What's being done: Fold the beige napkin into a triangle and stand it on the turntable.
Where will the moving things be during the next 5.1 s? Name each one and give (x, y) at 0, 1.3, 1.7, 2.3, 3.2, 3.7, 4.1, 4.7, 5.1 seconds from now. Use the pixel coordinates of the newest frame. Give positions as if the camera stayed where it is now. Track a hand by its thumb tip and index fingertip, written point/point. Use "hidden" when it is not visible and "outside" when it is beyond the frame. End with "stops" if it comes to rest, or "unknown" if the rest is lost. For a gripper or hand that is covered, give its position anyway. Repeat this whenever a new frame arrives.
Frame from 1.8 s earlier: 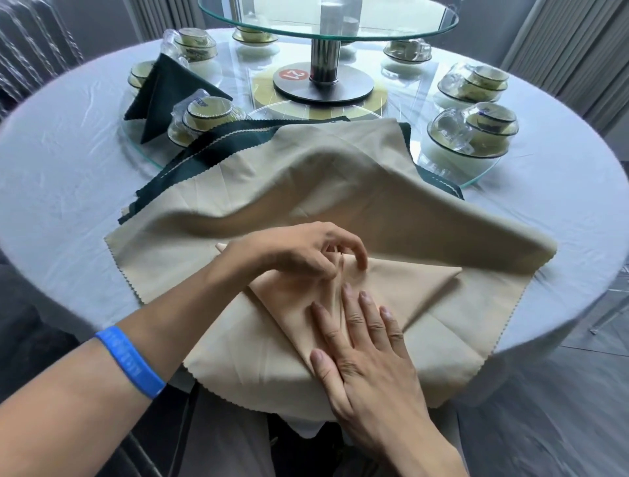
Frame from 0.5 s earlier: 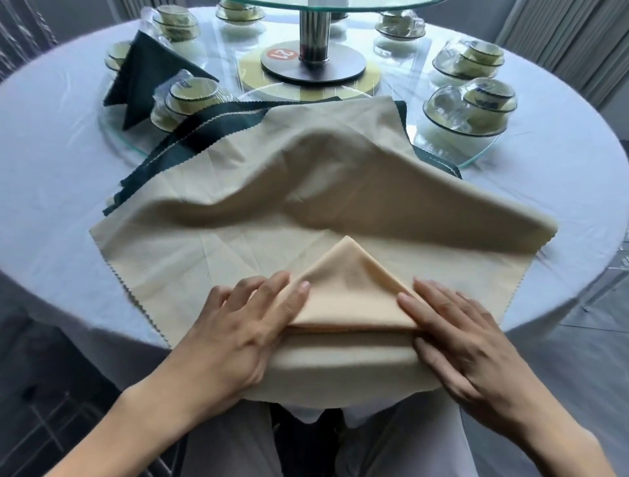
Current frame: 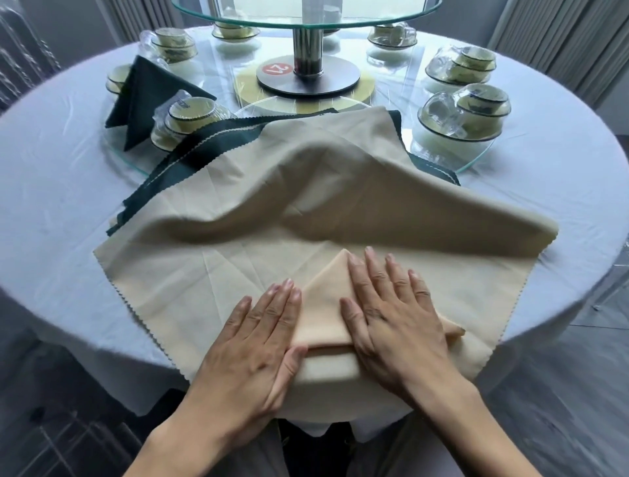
beige cloth napkin: (332, 307) (410, 82) (403, 133) (520, 54) (203, 149) (217, 138) (160, 130) (226, 122) (221, 109)
beige cloth napkin: (319, 236) (313, 219) (301, 212) (342, 308) (263, 312) stops
stack of dark green napkins: (201, 152) (418, 161) (423, 159) (334, 216) (371, 265) stops
left hand: (298, 339)/(293, 296) (290, 111)/(269, 121) (295, 102)/(292, 112) (301, 250)/(319, 248) (277, 218)/(287, 187) (269, 210)/(262, 199) (190, 202)/(199, 191) (271, 190)/(270, 184) (249, 186)/(251, 187)
right hand: (354, 299)/(359, 250) (398, 259)/(385, 228) (409, 266)/(400, 228) (541, 178)/(529, 168) (272, 193)/(273, 180) (266, 206)/(258, 200) (271, 200)/(260, 138) (269, 188)/(282, 189) (265, 174)/(273, 166)

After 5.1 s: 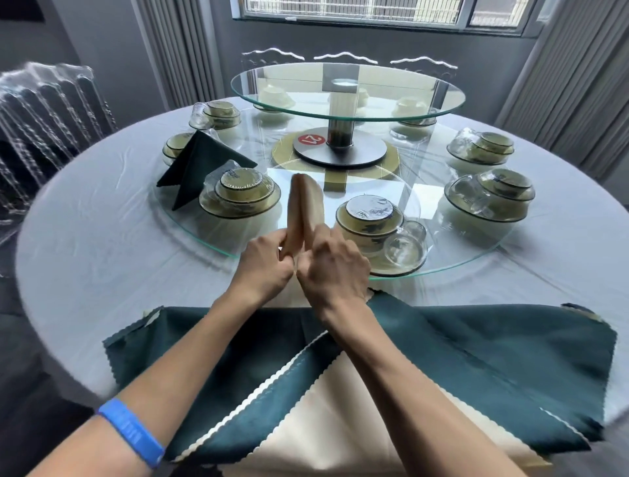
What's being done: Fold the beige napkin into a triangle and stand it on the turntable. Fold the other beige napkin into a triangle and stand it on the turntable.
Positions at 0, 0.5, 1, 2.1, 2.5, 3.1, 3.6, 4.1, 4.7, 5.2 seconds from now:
beige cloth napkin: (305, 216) (312, 214) (215, 168) stops
beige cloth napkin: (339, 433) (339, 433) (339, 433) (339, 433) (339, 433) (380, 461) (407, 393) (370, 340) (354, 337) (354, 337)
stack of dark green napkins: (413, 349) (413, 349) (413, 349) (413, 349) (413, 349) (382, 338) (398, 236) (242, 227) (275, 238) (275, 238)
left hand: (291, 255)/(294, 257) (269, 251)/(271, 246) (261, 296)/(257, 275) (340, 286)/(341, 259) (285, 283)/(293, 256) (314, 328)/(309, 296) (295, 365)/(331, 288) (319, 263)/(326, 239) outside/(317, 445) (237, 472)/(305, 445)
right hand: (310, 248)/(316, 240) (326, 253)/(332, 259) (462, 256)/(464, 247) (414, 329)/(399, 307) (397, 350)/(416, 325) (395, 394)/(416, 370) (451, 283)/(450, 277) (411, 225)/(406, 202) (398, 382)/(382, 340) (402, 384)/(384, 340)

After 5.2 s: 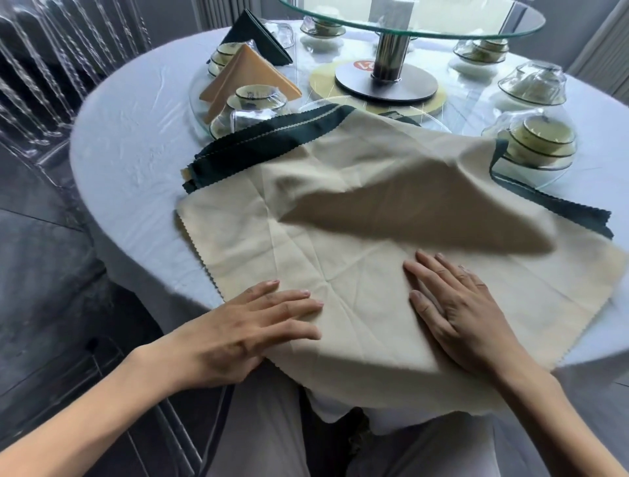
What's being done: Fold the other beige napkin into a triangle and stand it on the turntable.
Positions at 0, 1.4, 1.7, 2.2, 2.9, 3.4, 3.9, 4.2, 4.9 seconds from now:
beige cloth napkin: (374, 256) (396, 257) (387, 262) (389, 241) (386, 245) (373, 237) (370, 237) (370, 232) (380, 228)
left hand: (259, 346)/(320, 330) (361, 309)/(357, 283) (349, 341)/(356, 291) (328, 313)/(354, 289) (349, 310)/(363, 271) (360, 286)/(360, 260) (371, 289)/(359, 256) (366, 298)/(356, 273) (380, 301)/(378, 259)
right hand: (415, 294)/(403, 261) (446, 293)/(449, 278) (427, 325)/(427, 291) (423, 324)/(415, 281) (436, 295)/(429, 248) (389, 184)/(406, 147) (381, 167)/(394, 131) (382, 166)/(397, 129) (415, 298)/(421, 260)

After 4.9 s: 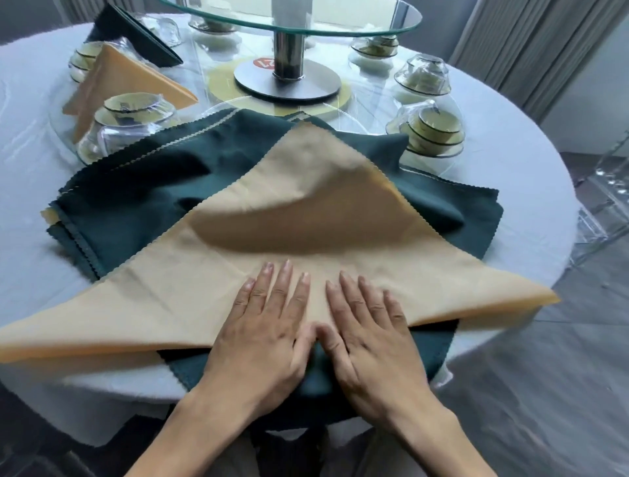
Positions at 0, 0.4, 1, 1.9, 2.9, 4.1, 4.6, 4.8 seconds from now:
beige cloth napkin: (300, 241) (298, 239) (297, 248) (295, 253) (315, 285) (314, 289) (320, 288) (311, 288)
left hand: (310, 323)/(302, 275) (315, 323)/(304, 265) (187, 349)/(191, 286) outside/(10, 286) (217, 215)/(216, 221) (217, 191)/(197, 210) (228, 256)/(220, 226) (233, 377)/(234, 339)
right hand: (341, 317)/(344, 269) (469, 283)/(481, 252) (314, 321)/(324, 284) (260, 359)/(275, 314) (279, 354)/(280, 335) (279, 384)/(266, 340) (263, 371)/(276, 328) (259, 377)/(274, 325)

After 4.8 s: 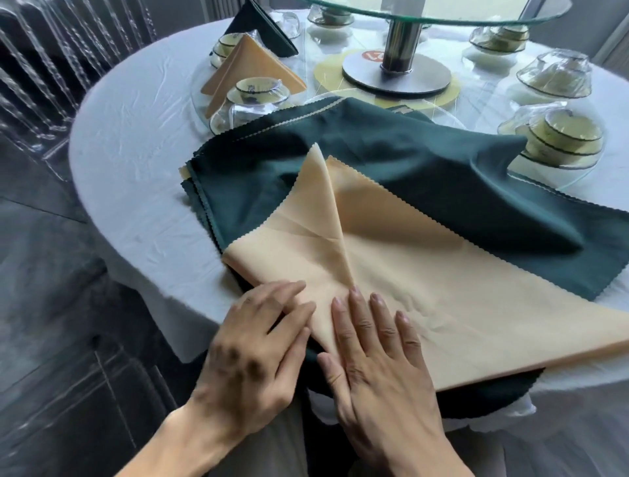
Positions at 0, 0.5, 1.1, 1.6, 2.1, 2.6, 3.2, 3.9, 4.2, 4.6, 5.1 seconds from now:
beige cloth napkin: (393, 275) (394, 275) (394, 271) (395, 271) (381, 275) (363, 272) (344, 262) (331, 259) (334, 259) (332, 254) (335, 249)
left hand: (309, 336)/(314, 305) (237, 282)/(237, 234) (254, 258)/(251, 246) (351, 309)/(350, 270) (381, 369)/(346, 279) (390, 379)/(348, 273) (377, 392)/(392, 296) (323, 390)/(356, 322) (358, 385)/(363, 320) (349, 376)/(358, 321) (337, 376)/(360, 327)
right hand: (330, 345)/(348, 304) (327, 386)/(346, 305) (328, 388)/(346, 305) (337, 389)/(349, 311) (599, 336)/(562, 315) (461, 170)/(464, 156) (359, 167)/(347, 144) (366, 164)/(353, 153) (365, 163)/(355, 152) (359, 165)/(349, 160) (372, 345)/(355, 303)

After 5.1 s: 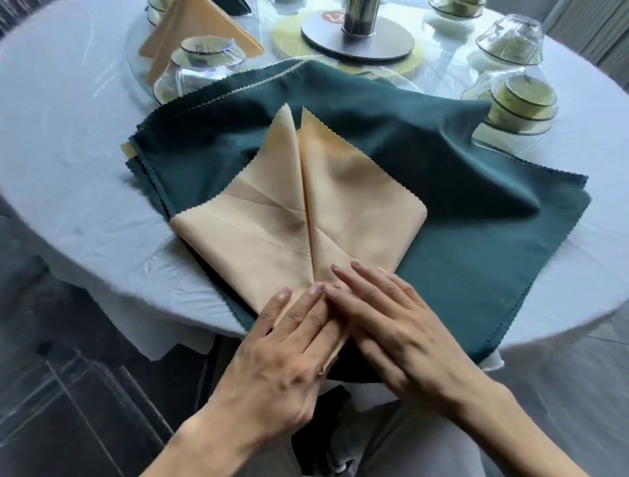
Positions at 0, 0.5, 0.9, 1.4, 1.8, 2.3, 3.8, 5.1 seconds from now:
beige cloth napkin: (308, 226) (306, 237) (306, 234) (308, 222) (398, 271) (361, 293) (389, 284) (382, 273)
left hand: (318, 355)/(338, 304) (314, 352)/(337, 294) (270, 322)/(297, 269) (297, 283)/(324, 269) (397, 141)/(397, 109) (345, 225)/(346, 220) (333, 232)/(331, 230) (350, 241)/(345, 226)
right hand: (352, 322)/(332, 281) (379, 299)/(365, 238) (358, 299)/(331, 253) (387, 256)/(358, 256) (553, 199)/(487, 198) (432, 247)/(425, 250) (461, 254)/(448, 243) (411, 237)/(410, 230)

